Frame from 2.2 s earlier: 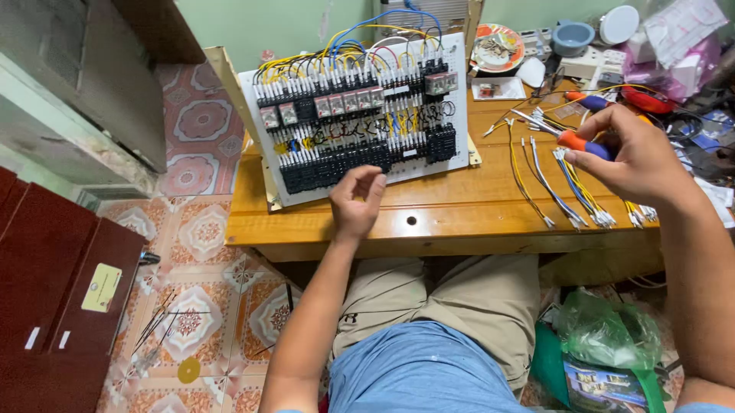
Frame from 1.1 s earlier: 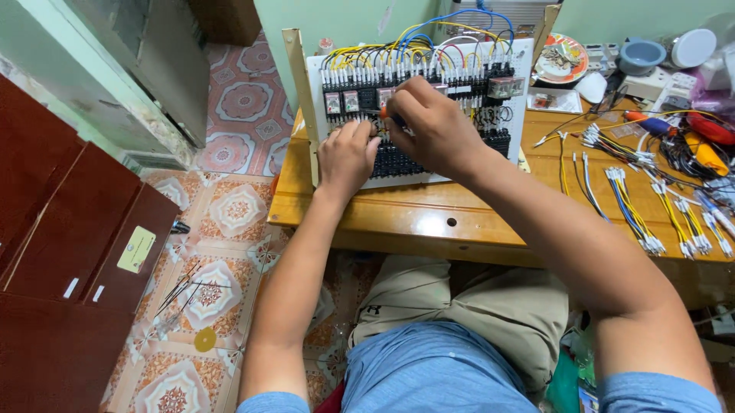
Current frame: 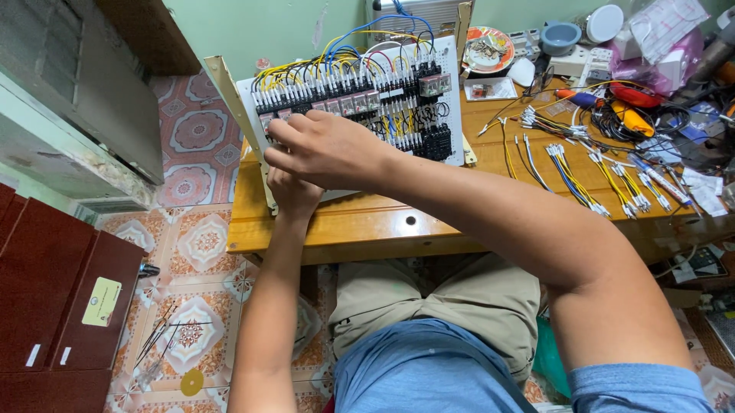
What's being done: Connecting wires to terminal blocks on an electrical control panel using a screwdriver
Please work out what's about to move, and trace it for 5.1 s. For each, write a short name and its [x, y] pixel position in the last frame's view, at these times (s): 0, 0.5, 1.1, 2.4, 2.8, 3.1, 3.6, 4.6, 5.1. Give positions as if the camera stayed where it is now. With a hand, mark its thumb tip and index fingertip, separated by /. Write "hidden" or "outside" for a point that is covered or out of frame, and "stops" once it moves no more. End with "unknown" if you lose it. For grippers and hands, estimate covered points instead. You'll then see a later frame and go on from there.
left hand: [314, 165]/[311, 168] [313, 157]/[312, 160] [294, 158]/[305, 164] [297, 163]/[311, 141] [295, 152]/[311, 142] [313, 151]/[313, 141] [303, 146]/[311, 140] [312, 148]/[308, 130] [314, 147]/[310, 130]
right hand: [283, 155]/[278, 150] [297, 142]/[285, 133] [302, 146]/[279, 134] [306, 157]/[327, 146] [310, 170]/[316, 159] [311, 190]/[303, 180] [303, 198]/[293, 196] [311, 191]/[305, 186] [310, 192]/[297, 187]

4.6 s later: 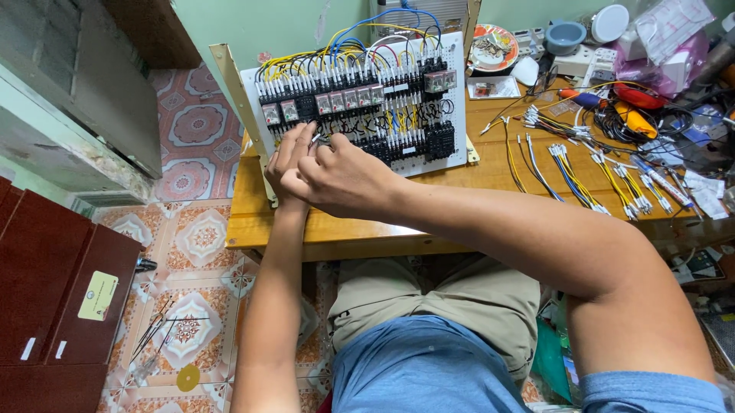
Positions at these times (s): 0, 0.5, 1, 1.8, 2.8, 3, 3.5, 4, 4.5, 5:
short dark wire with white ferrules: [317, 138] [316, 138] [317, 137] [317, 138] [419, 191] [421, 191] [418, 189] [416, 186] [410, 198] [405, 200]
left hand: [316, 140]/[312, 122] [318, 139]/[314, 122] [316, 141]/[312, 123] [317, 141]/[313, 123] [425, 195]/[429, 177] [424, 195]/[429, 178] [414, 194]/[416, 178] [402, 184]/[400, 176] [410, 191]/[404, 177] [402, 185]/[401, 182]
right hand: [315, 182]/[309, 178] [315, 183]/[301, 178] [319, 183]/[300, 173] [315, 177]/[303, 170] [425, 190]/[422, 184] [426, 191]/[422, 177] [431, 184]/[432, 185] [431, 188]/[430, 188] [416, 204]/[418, 198] [410, 215]/[413, 208]

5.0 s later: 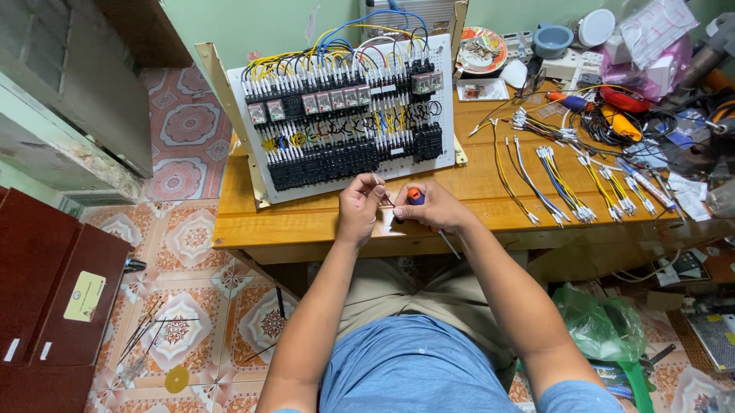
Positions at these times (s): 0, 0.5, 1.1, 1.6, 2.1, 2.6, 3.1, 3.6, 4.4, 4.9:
right hand: [393, 214]/[395, 207] [392, 201]/[394, 196] [397, 203]/[399, 199] [398, 204]/[400, 199] [398, 201]/[402, 198] [393, 207]/[397, 201] [395, 206]/[399, 200] [395, 206]/[400, 201] [396, 203]/[400, 198] [398, 197]/[399, 195]

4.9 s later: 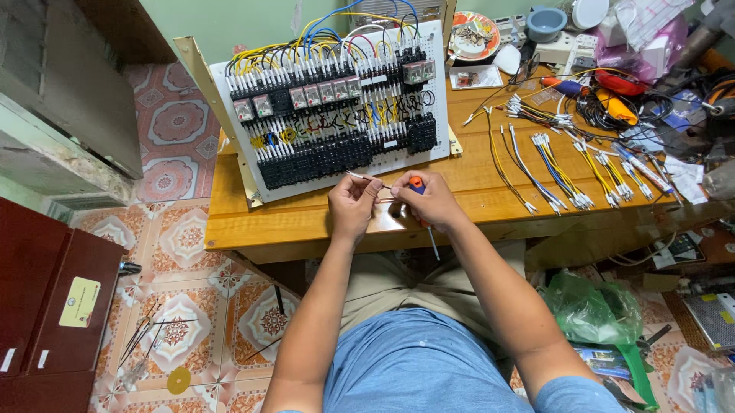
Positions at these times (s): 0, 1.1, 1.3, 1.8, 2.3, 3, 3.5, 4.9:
orange and blue screwdriver: [424, 213] [561, 104] [590, 86] [590, 87] [568, 100] [575, 96] [571, 98] [453, 92]
short dark wire with white ferrules: [384, 188] [532, 97] [560, 91] [565, 95] hidden hidden hidden hidden
left hand: [379, 180]/[375, 181] [392, 185]/[386, 181] [393, 185]/[389, 185] [393, 186]/[389, 185] [390, 184]/[385, 183] [391, 184]/[388, 185] [391, 187]/[388, 186] [266, 133]/[262, 129]
right hand: [393, 192]/[394, 189] [536, 111]/[538, 108] [566, 92]/[571, 95] [568, 95]/[573, 97] [555, 111]/[558, 109] [557, 107]/[564, 105] [552, 110]/[559, 111] [435, 118]/[442, 80]

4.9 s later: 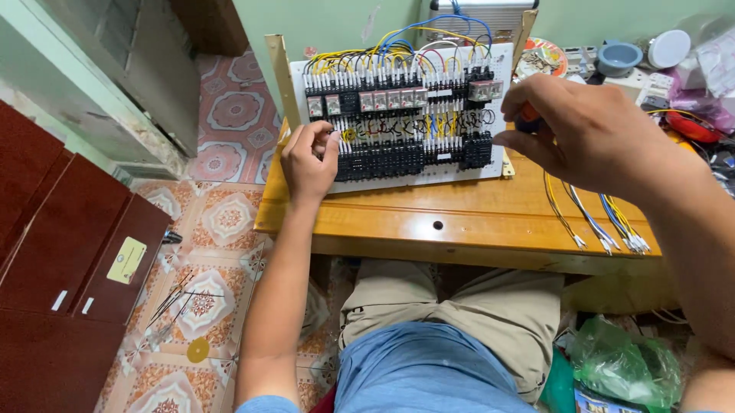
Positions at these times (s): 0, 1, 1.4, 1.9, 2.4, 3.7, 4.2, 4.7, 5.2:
left hand: [334, 133]/[331, 129] [348, 139]/[345, 137] [346, 143]/[346, 153] [348, 150]/[351, 155] [334, 153]/[342, 155] [333, 149]/[333, 140] [331, 148]/[333, 145] [332, 146]/[331, 140] [344, 141]/[344, 139]
right hand: [506, 142]/[519, 107] [347, 122]/[349, 122] [322, 127]/[330, 125] [313, 141]/[313, 138] [317, 130]/[319, 130] [336, 125]/[315, 113] [332, 119]/[319, 109] [329, 126]/[321, 123] [345, 130]/[361, 116]

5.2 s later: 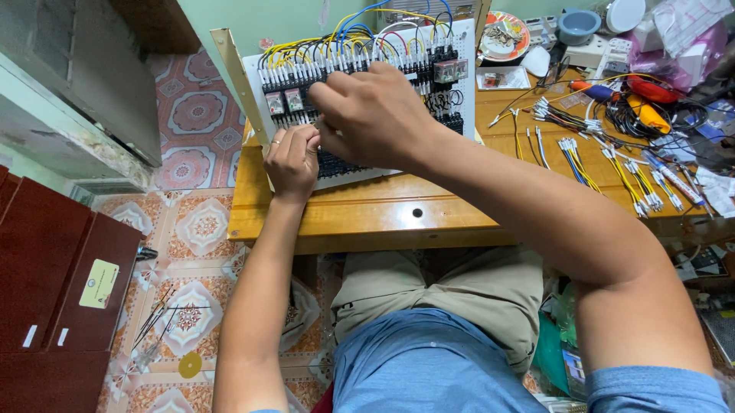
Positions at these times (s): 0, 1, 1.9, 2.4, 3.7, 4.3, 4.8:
right hand: [316, 124]/[331, 108] [322, 163]/[321, 151] [307, 189]/[297, 181] [321, 181]/[319, 177] [316, 180]/[301, 168] [322, 175]/[307, 153] [315, 177]/[301, 166]

